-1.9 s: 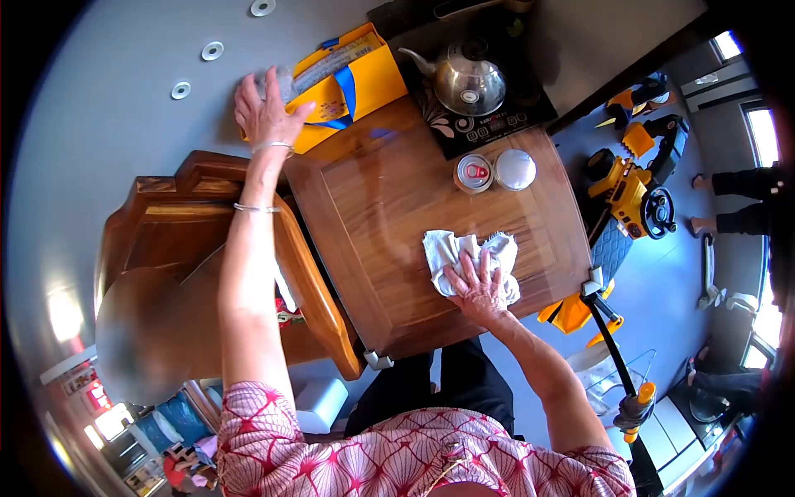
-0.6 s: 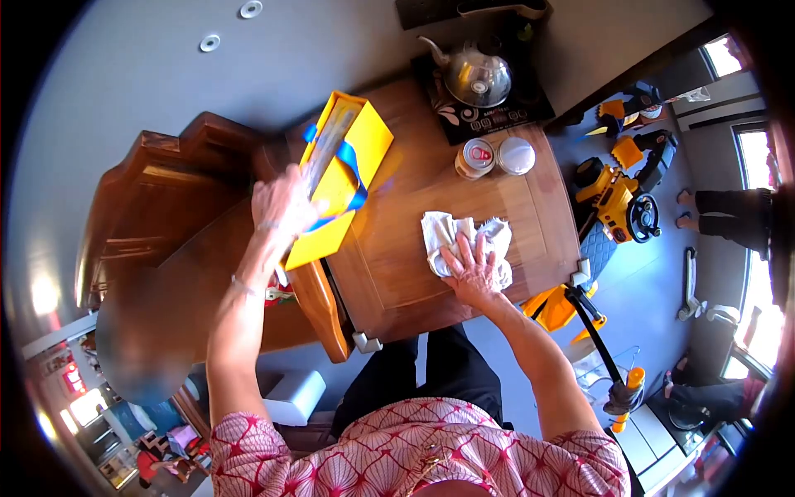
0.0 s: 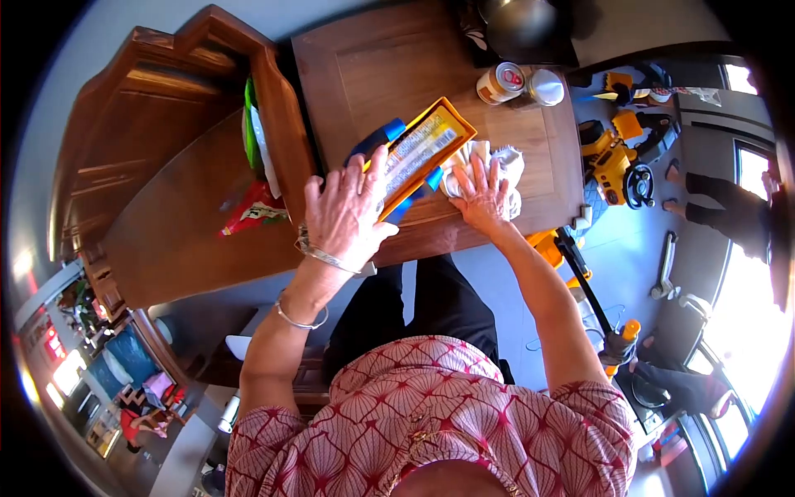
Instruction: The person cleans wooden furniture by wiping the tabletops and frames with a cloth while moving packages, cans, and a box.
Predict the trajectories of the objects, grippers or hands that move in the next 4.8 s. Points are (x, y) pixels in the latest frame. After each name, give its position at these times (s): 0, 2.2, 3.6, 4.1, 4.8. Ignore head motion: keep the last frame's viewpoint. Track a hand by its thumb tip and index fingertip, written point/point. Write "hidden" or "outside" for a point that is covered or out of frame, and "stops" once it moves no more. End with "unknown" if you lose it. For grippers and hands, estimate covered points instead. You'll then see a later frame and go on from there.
white cloth: (487, 176) (420, 23) (316, 48) (307, 39) (431, 24)
yellow gift bag with blue handles: (404, 168) (382, 174) stops
left hand: (386, 227)/(379, 147) (302, 124)/(281, 96) stops
right hand: (453, 202)/(455, 168) (401, 22)/(408, 6) (299, 71)/(296, 56) (292, 69)/(289, 56) outside/(422, 1)

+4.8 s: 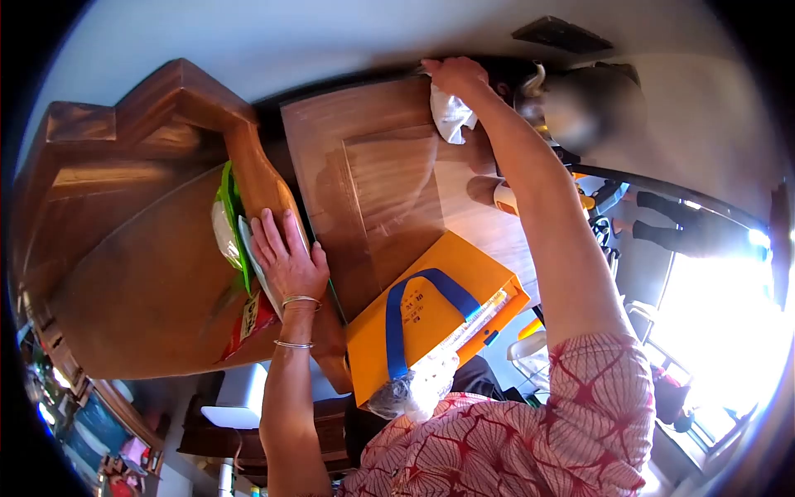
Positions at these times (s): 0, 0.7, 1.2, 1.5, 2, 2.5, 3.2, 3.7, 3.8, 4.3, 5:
white cloth: (451, 106) (319, 162) (311, 162) (319, 124) (440, 102) (297, 130) (439, 111) (438, 156) (436, 157) (431, 136) (358, 188)
right hand: (425, 65)/(442, 69) (305, 192)/(293, 176) (309, 168)/(290, 162) (299, 116)/(309, 99) (421, 83)/(423, 81) (273, 131)/(277, 120) (442, 127)/(426, 111) (436, 205)/(439, 177) (441, 189)/(437, 149) (439, 115)/(425, 84) (334, 195)/(304, 200)

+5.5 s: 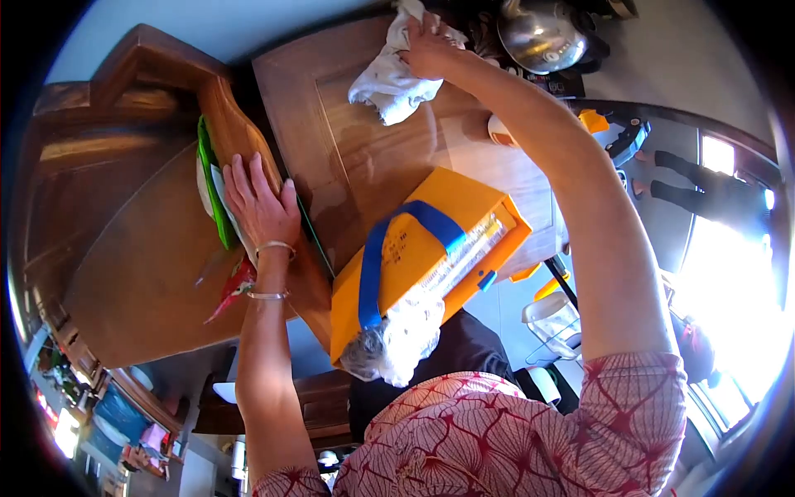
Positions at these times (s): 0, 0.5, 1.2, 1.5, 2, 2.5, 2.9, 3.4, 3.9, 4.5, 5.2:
white cloth: (400, 72) (408, 109) (418, 136) (416, 132) (458, 100) (410, 135) (409, 133) (413, 135) (419, 134) (313, 141) (327, 159)
yellow gift bag with blue handles: (422, 265) (422, 265) (431, 252) (415, 249) (431, 243) (333, 10) outside outside (313, 43) stops
left hand: (287, 181)/(257, 153) (444, 395)/(418, 323) (442, 336)/(479, 284) (421, 303)/(445, 268) (402, 369)/(472, 327) (298, 16)/outside outside outside (267, 138)/(243, 91) (296, 211)/(263, 185) (286, 207)/(265, 186)
right hand: (398, 58)/(413, 19) (410, 117)/(424, 75) (427, 151)/(436, 135) (431, 145)/(436, 129) (435, 136)/(446, 117) (409, 146)/(436, 108) (407, 150)/(434, 107) (413, 150)/(438, 104) (418, 150)/(443, 104) (287, 154)/(269, 122) (288, 171)/(278, 148)

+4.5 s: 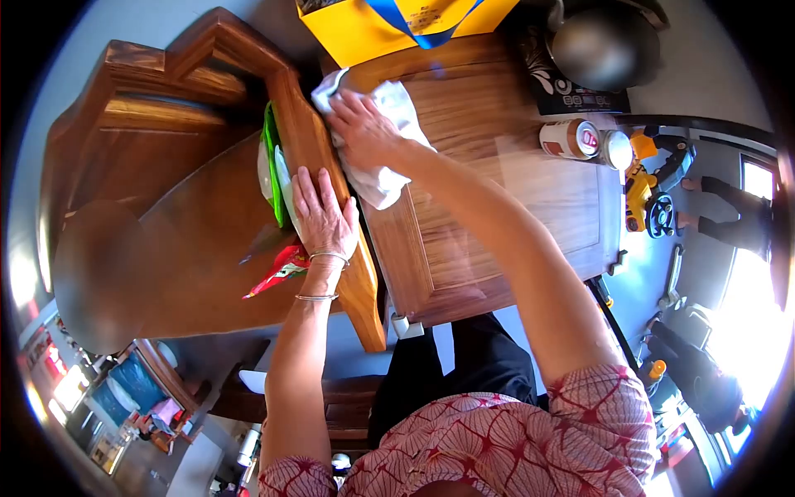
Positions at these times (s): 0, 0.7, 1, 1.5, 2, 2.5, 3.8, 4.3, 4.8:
white cloth: (373, 137) (385, 157) (415, 233) (436, 256) (453, 158) (575, 218) (474, 293) (335, 168) (347, 193)
left hand: (351, 200)/(322, 169) (342, 194)/(324, 171) (343, 193)/(324, 170) (348, 193)/(325, 170) (347, 192)/(329, 169) (346, 191)/(326, 169) (324, 205)/(317, 179) (365, 282)/(348, 263) (360, 285)/(338, 267)
right hand: (347, 146)/(332, 116) (346, 163)/(339, 142) (376, 253)/(367, 232) (407, 251)/(388, 239) (439, 146)/(458, 108) (568, 227)/(591, 199) (484, 314)/(464, 297) (339, 162)/(326, 135) (324, 215)/(310, 188)

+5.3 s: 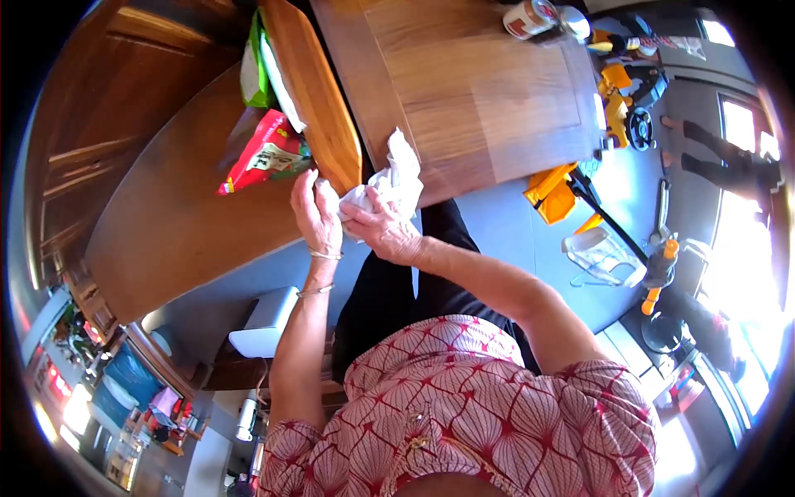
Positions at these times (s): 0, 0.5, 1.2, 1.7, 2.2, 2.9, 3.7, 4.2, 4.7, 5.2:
white cloth: (388, 189) (551, 121) (568, 94) (568, 94) (568, 94) (568, 94) (568, 94) (572, 79) (573, 12) (537, 11)
can with red pull-tab lid: (529, 19) (529, 19) (529, 19) outside outside stops
clear jar with silver lid: (570, 25) (570, 25) (570, 25) outside outside stops
left hand: (322, 186)/(314, 171) (372, 164)/(375, 152) (519, 49)/(501, 9) (449, 14)/outside outside outside outside outside outside outside
right hand: (368, 236)/(347, 224) (542, 149)/(546, 125) (562, 60)/(577, 41) (472, 14)/outside outside outside (573, 10)/(563, 13) (571, 81)/(570, 71) outside outside

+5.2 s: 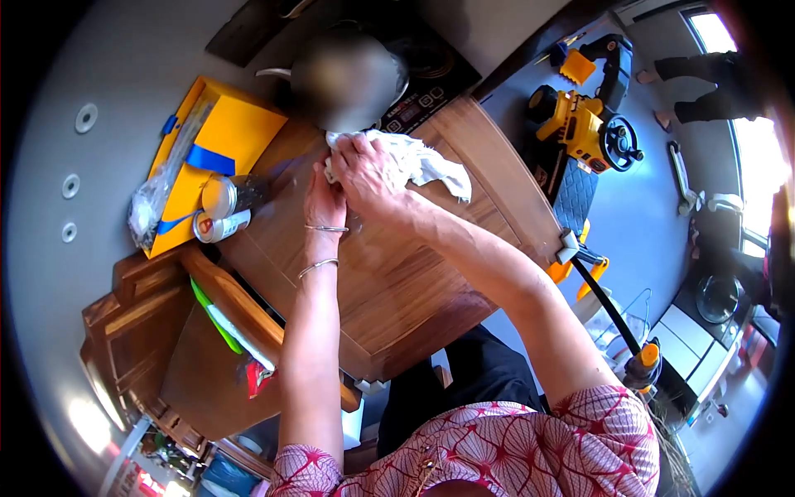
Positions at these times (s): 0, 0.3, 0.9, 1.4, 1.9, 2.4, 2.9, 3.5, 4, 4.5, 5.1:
white cloth: (400, 162) (359, 138) (356, 151) (440, 130) (641, 37) outside hidden hidden hidden hidden hidden
left hand: (318, 160)/(334, 152) (305, 175)/(321, 162) (321, 170)/(326, 159) (311, 167)/(329, 160) (341, 232)/(326, 214) (349, 245)/(320, 223) (350, 246)/(320, 226) (349, 248)/(319, 227) (352, 247)/(321, 226) (364, 256)/(318, 223) (363, 263)/(318, 228)
right hand: (345, 182)/(338, 156) (290, 140)/(291, 122) (340, 168)/(338, 149) (457, 105)/(456, 78) (677, 40)/outside unknown

